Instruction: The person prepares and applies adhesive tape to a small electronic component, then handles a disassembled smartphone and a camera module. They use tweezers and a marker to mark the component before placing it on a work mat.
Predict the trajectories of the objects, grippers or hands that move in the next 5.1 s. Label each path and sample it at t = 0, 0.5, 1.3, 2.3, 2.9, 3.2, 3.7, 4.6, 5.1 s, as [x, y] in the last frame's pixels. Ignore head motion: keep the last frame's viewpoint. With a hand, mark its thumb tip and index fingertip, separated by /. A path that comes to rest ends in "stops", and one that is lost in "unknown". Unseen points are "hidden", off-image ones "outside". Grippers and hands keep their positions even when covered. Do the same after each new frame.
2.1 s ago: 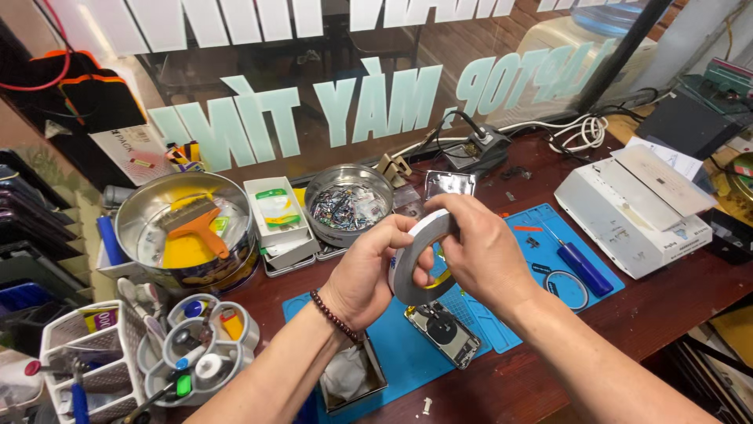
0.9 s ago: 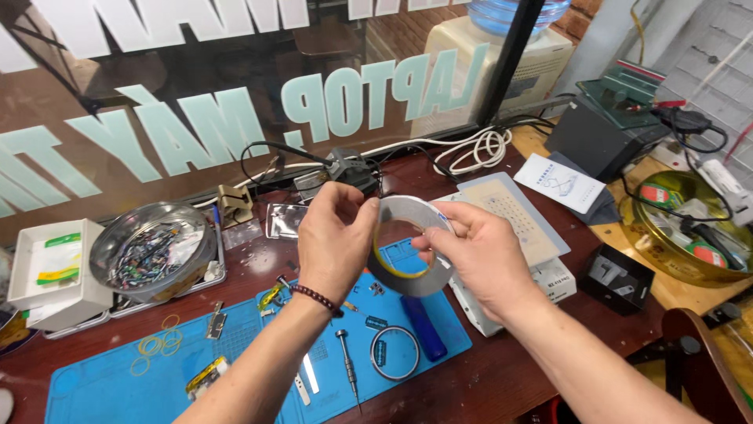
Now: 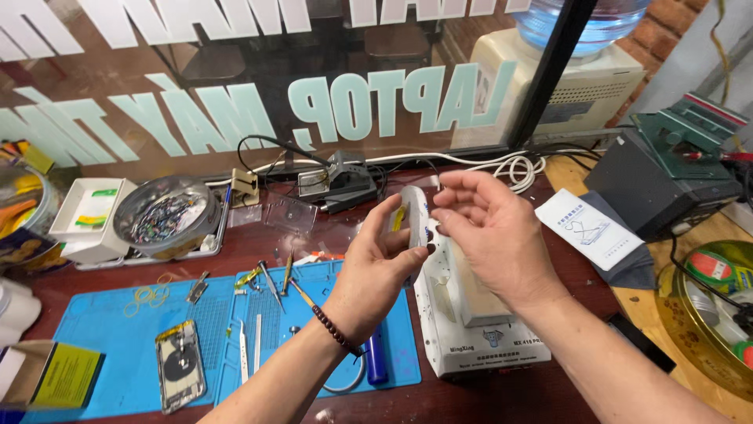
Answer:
roll of black adhesive tape with yellow core: [411, 231] [413, 236] [351, 238] [381, 258] [393, 266] [404, 265] [358, 294] outside outside
left hand: [423, 250]/[403, 196] [431, 262]/[401, 206] [360, 250]/[347, 214] [392, 255]/[384, 247] [400, 252]/[392, 242] [412, 253]/[408, 246] [356, 241]/[360, 241] outside outside
right hand: [439, 214]/[440, 181] [439, 229]/[424, 194] [370, 230]/[360, 212] [393, 234]/[385, 219] [403, 231]/[396, 220] [412, 241]/[407, 231] [364, 248]/[354, 216] outside/[5, 287] outside/[7, 294]

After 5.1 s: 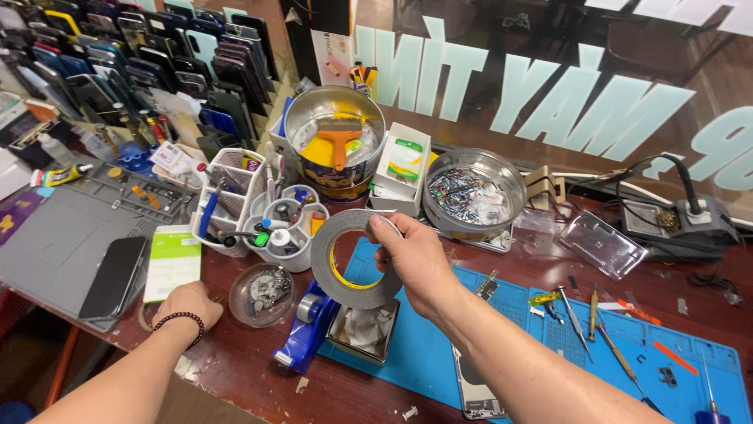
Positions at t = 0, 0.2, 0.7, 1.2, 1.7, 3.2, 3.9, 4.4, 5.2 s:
roll of black adhesive tape with yellow core: [358, 258] [373, 256] [457, 265] [701, 366] outside outside outside outside outside
small metal thread snips: hidden hidden [331, 215] [724, 283] outside outside outside outside outside
left hand: [214, 305]/[209, 293] [216, 314]/[204, 302] [336, 180]/[331, 190] [707, 244]/[661, 259] outside outside outside outside outside
right hand: [374, 220]/[368, 235] [395, 216]/[388, 233] [469, 235]/[468, 205] [729, 311]/[698, 316] outside outside outside outside outside

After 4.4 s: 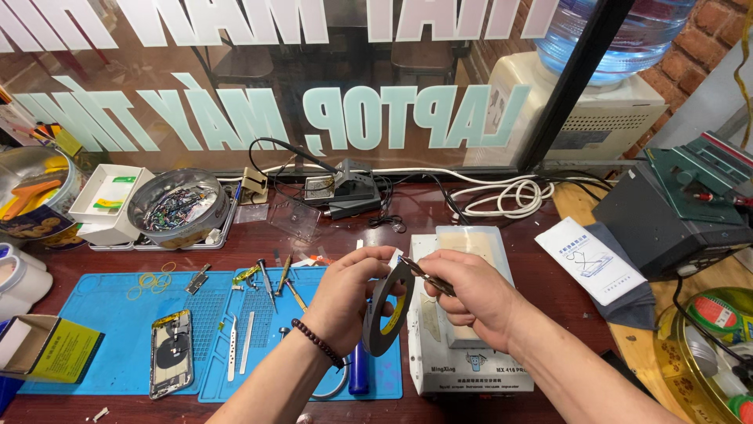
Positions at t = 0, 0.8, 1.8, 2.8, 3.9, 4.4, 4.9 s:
small metal thread snips: [428, 278] [432, 286] [426, 282] [426, 286] [439, 249] [439, 233] [447, 230]
small white-backed piece of tape: hidden hidden hidden hidden hidden [408, 250] [461, 253]
left hand: [385, 267]/[397, 256] [385, 275]/[397, 258] [391, 269]/[389, 267] [394, 267]/[393, 270] [390, 252]/[391, 254] [400, 256]/[401, 257] [383, 250]/[388, 251]
right hand: [426, 264]/[420, 275] [422, 272]/[416, 282] [421, 267]/[413, 278] [414, 265]/[416, 280] [422, 267]/[425, 271] [412, 249]/[412, 253] [420, 241]/[425, 249]

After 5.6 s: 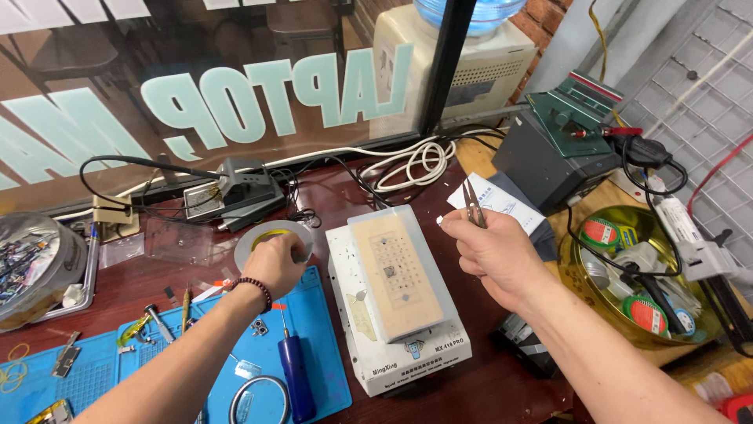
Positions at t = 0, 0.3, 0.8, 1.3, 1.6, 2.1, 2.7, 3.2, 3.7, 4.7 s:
roll of black adhesive tape with yellow core: [273, 247] [255, 255] [108, 278] [123, 258] stops
small metal thread snips: [474, 207] [474, 200] [328, 193] [398, 196] [464, 199] [433, 226] [419, 230] [391, 238] [390, 239] [396, 235]
tiny square electronic component: [389, 271] [389, 271] [389, 271] [389, 271] [389, 271] [386, 261] [383, 250] [378, 254] stops
small white-backed piece of tape: [440, 220] [441, 210] [300, 213] [365, 209] [430, 208] [410, 243] [399, 249] [379, 253] stops
left hand: [299, 262]/[300, 253] [283, 273]/[281, 253] [155, 277]/[140, 259] [162, 260]/[151, 241] [212, 239]/[208, 233] [378, 265]/[376, 256] [377, 248]/[374, 246] [373, 253]/[373, 248] stops
right hand: [448, 224]/[447, 230] [447, 214]/[451, 218] [321, 217]/[324, 221] [389, 214]/[390, 216] [443, 212]/[448, 214] [413, 243]/[412, 248] [398, 245]/[398, 250] [382, 250]/[385, 254] [384, 252]/[387, 256] [384, 249]/[379, 250]

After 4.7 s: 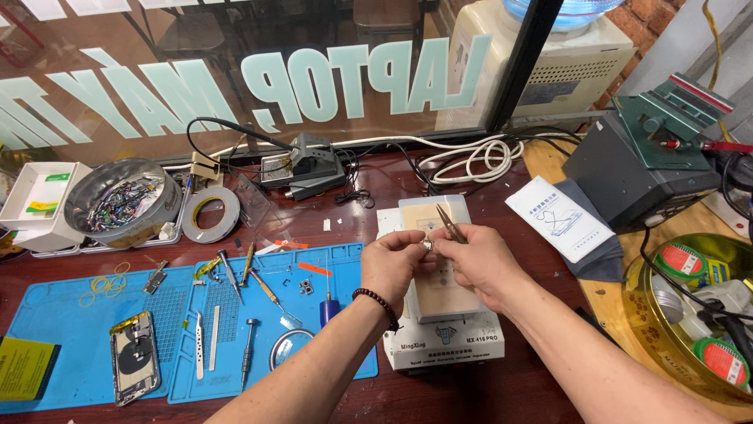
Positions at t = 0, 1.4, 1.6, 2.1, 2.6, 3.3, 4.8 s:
small metal thread snips: [451, 226] hidden [348, 210] [228, 327] stops
silver tweezers: [199, 346] [199, 346] [199, 346] hidden hidden [480, 213] [429, 246]
left hand: [423, 246]/[424, 239] [396, 193]/[412, 201] [344, 204]/[362, 205] [233, 310]/[226, 316] [201, 270]/[196, 268] [431, 258]/[438, 248] [413, 236]/[415, 232]
right hand: [436, 242]/[431, 242] [403, 189]/[398, 177] [366, 207]/[356, 201] [342, 214]/[337, 221] [410, 182]/[400, 182] [482, 228]/[470, 213] [436, 253]/[429, 240]

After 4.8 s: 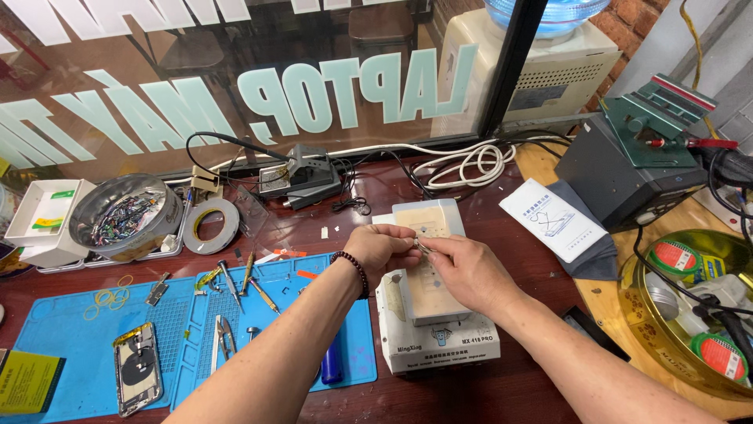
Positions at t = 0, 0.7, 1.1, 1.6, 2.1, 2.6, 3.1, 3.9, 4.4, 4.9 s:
silver tweezers: [426, 250] [424, 250] [424, 249] [424, 248] [424, 246] [424, 245] [424, 247] [424, 247] [445, 233] [468, 218]
small white-backed piece of tape: [416, 241] [416, 242] [417, 242] [417, 241] [417, 239] [415, 240] [416, 239] [451, 226] [473, 217] hidden
right hand: [432, 255]/[425, 243] [432, 254]/[424, 243] [431, 255]/[424, 244] [431, 253]/[422, 245] [430, 250]/[423, 241] [431, 250]/[421, 240] [430, 251]/[421, 241] [431, 252]/[422, 245] [484, 229]/[478, 222] [451, 236]/[447, 235]

